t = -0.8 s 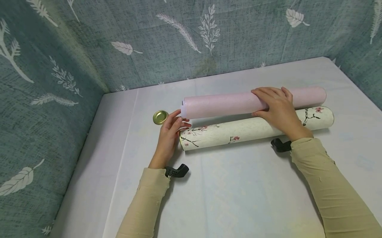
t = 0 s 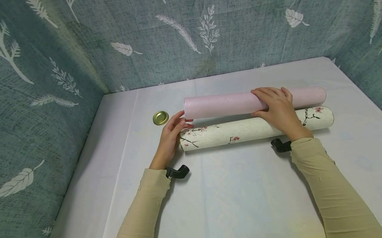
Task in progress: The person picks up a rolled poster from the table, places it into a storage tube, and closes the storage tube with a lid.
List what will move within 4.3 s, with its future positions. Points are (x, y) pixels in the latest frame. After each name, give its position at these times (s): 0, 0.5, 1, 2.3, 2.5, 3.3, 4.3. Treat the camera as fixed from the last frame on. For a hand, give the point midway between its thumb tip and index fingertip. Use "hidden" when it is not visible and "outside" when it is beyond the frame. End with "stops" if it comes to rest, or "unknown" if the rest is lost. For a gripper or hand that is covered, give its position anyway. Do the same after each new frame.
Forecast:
round gold metal lid: (161, 118) (161, 118) (161, 118) (161, 118) (161, 118) (163, 122) (167, 129)
left hand: (180, 117) (183, 117) (182, 118) (157, 120) (158, 121) (162, 128) (164, 127)

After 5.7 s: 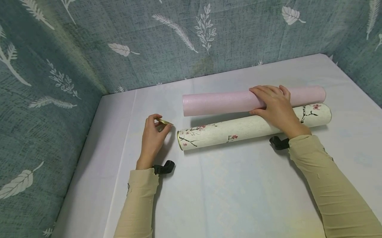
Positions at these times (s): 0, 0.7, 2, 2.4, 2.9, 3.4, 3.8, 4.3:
round gold metal lid: (164, 122) (167, 121) (173, 117) (175, 110) (178, 106) (179, 107) stops
left hand: (162, 121) (163, 125) (169, 115) (171, 108) (175, 105) (176, 106) stops

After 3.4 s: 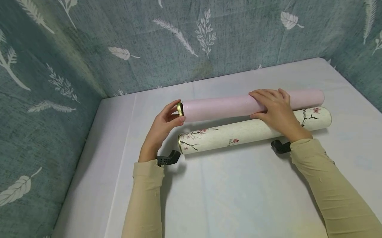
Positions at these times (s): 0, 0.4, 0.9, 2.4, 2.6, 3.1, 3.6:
round gold metal lid: (180, 110) (182, 112) (182, 112) (183, 115) (183, 115) (178, 119) hidden

